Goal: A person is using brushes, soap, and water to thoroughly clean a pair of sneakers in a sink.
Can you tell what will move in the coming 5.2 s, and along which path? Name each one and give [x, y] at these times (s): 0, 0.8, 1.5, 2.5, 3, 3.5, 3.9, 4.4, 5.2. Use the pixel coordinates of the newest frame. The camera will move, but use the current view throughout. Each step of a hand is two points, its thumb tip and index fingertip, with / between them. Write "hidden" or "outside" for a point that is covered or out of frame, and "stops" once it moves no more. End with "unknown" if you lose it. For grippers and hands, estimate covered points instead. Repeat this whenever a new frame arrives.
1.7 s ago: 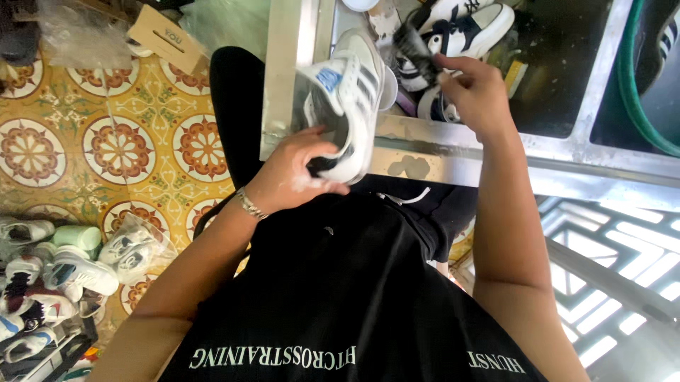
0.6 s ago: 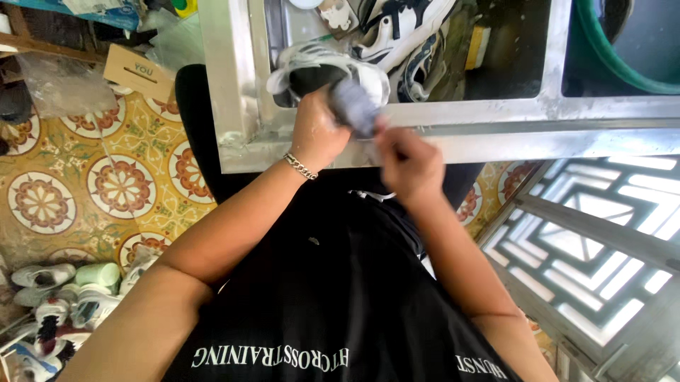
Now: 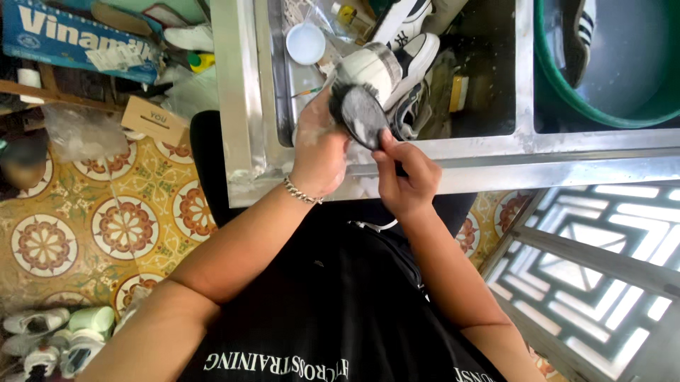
white sneaker with black stripes: [363, 76] [339, 94] [341, 89] [396, 115] [365, 132] [365, 95] [310, 61] [320, 48] [356, 61]
black scrubbing brush: [364, 117] [369, 88] [381, 91] hidden hidden hidden [374, 117] [369, 94] [358, 46]
left hand: [365, 120]/[363, 80] [328, 104]/[318, 92] [332, 85]/[306, 78] [386, 195]/[414, 185] [329, 67]/[326, 67] [313, 84]/[367, 87] [261, 36]/[314, 23] [268, 29]/[332, 22] [311, 35]/[352, 35]
right hand: [397, 141]/[395, 153] [383, 130]/[390, 125] [388, 132]/[393, 122] [452, 131]/[388, 122] [409, 142]/[375, 139] [379, 111]/[385, 116] [377, 125]/[377, 99] [338, 108]/[335, 88] [361, 71]/[360, 45]

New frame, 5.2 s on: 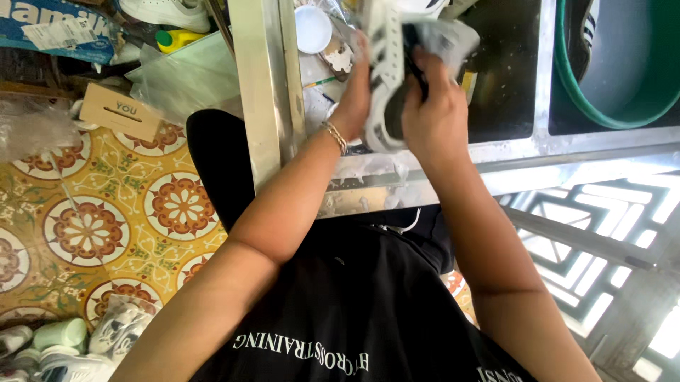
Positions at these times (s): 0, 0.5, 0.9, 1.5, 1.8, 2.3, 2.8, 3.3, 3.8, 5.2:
white sneaker with black stripes: [393, 64] [389, 67] [376, 64] [370, 66] [386, 76] [373, 69] [362, 66] [388, 73] [373, 64] [386, 72]
black scrubbing brush: [414, 55] [404, 47] [385, 83] [381, 88] [408, 61] [393, 81] [376, 101] [418, 62] [390, 84] [410, 79]
left hand: [352, 36]/[383, 31] [356, 43]/[395, 54] [324, 26]/[391, 29] [345, 37]/[382, 38] [355, 41]/[351, 19] [350, 50]/[352, 20] [336, 31]/[339, 15] [357, 47]/[358, 22] [344, 33]/[353, 11] [355, 35]/[363, 18]
right hand: [415, 83]/[416, 54] [413, 79]/[405, 62] [408, 104]/[400, 94] [401, 97]/[393, 97] [414, 87]/[408, 84] [400, 103]/[395, 98] [397, 113]/[387, 104] [422, 96]/[409, 91] [410, 110]/[395, 106] [411, 104]/[406, 107]

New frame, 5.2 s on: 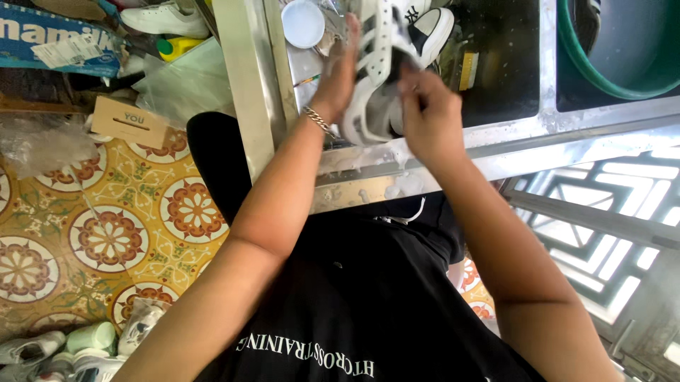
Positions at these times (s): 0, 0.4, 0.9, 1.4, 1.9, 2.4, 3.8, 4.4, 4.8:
white sneaker with black stripes: [379, 62] [371, 61] [365, 59] [381, 69] [358, 63] [373, 70] [396, 172] [379, 167] [382, 169]
black scrubbing brush: [402, 66] [390, 76] [379, 91] [404, 75] [376, 94] hidden [398, 171] [360, 162] [362, 165]
left hand: [343, 26]/[353, 9] [339, 26]/[350, 6] [334, 27]/[350, 18] [354, 43]/[353, 19] [327, 24]/[352, 18] [354, 27]/[346, 62] [350, 201]/[357, 145] [348, 196]/[356, 146] [354, 196]/[359, 146]
right hand: [405, 92]/[399, 95] [403, 106]/[397, 105] [400, 114]/[395, 120] [404, 95]/[399, 101] [399, 113]/[390, 118] [432, 88]/[416, 94] [424, 175]/[415, 168] [390, 164]/[383, 162] [398, 164]/[386, 157]

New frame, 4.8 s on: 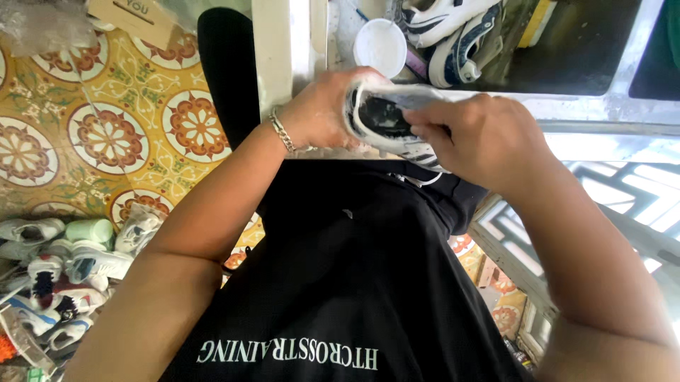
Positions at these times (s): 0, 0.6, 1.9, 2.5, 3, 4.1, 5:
white sneaker with black stripes: [409, 125] [430, 130] [420, 124] [431, 127] [421, 126] [415, 123] [430, 126]
black scrubbing brush: [388, 116] [418, 125] [397, 113] [398, 114] [392, 118] [390, 111] [438, 122]
left hand: [371, 150]/[389, 92] [373, 154]/[392, 91] [373, 151]/[387, 83] [376, 151]/[388, 90] [373, 146]/[385, 85] [365, 149]/[377, 78] [375, 151]/[390, 87]
right hand: [431, 123]/[418, 112] [447, 123]/[443, 126] [439, 112]/[430, 106] [439, 115]/[430, 108] [427, 119]/[428, 119] [429, 117]/[422, 111] [467, 126]/[459, 118]

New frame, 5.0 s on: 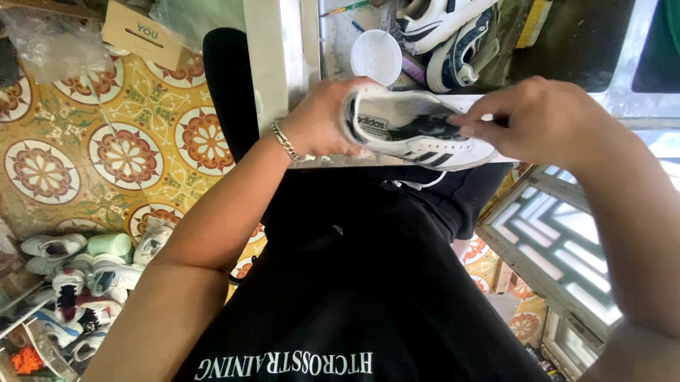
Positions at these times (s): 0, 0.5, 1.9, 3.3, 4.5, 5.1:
white sneaker with black stripes: [425, 132] [412, 130] [417, 143] [413, 51] outside outside
black scrubbing brush: [433, 127] [386, 120] [432, 149] outside hidden hidden
left hand: [373, 157]/[384, 95] [367, 159]/[379, 92] [376, 165]/[388, 108] [380, 106]/[350, 46] outside outside
right hand: [461, 130]/[454, 122] [423, 127]/[414, 117] [463, 154]/[452, 145] [586, 61]/[597, 50] outside outside

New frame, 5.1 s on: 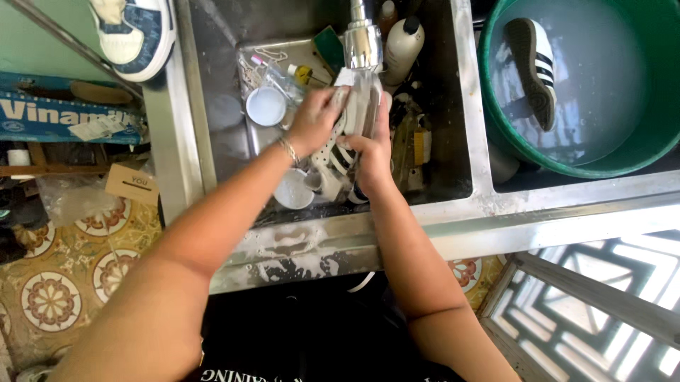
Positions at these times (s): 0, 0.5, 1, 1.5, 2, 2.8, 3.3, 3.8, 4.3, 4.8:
white sneaker with black stripes: [348, 138] [358, 148] [359, 144] [366, 123] [374, 125] [383, 115] [373, 131] [363, 143] [362, 148] [371, 129]
left hand: [350, 90]/[353, 108] [395, 104]/[378, 82] [387, 78]/[378, 77] [312, 146]/[331, 129] [331, 124]/[364, 97] [340, 149]/[344, 136] [325, 119]/[328, 128] [374, 84]/[370, 86] [370, 79]/[361, 105] [352, 129]/[340, 137]
right hand: [343, 140]/[368, 86] [366, 128]/[392, 77] [368, 138]/[395, 86] [382, 126]/[391, 88] [395, 122]/[387, 96] [402, 117]/[400, 95] [404, 124]/[402, 104] [375, 106]/[363, 106] [377, 114]/[360, 109] [412, 82]/[379, 73]

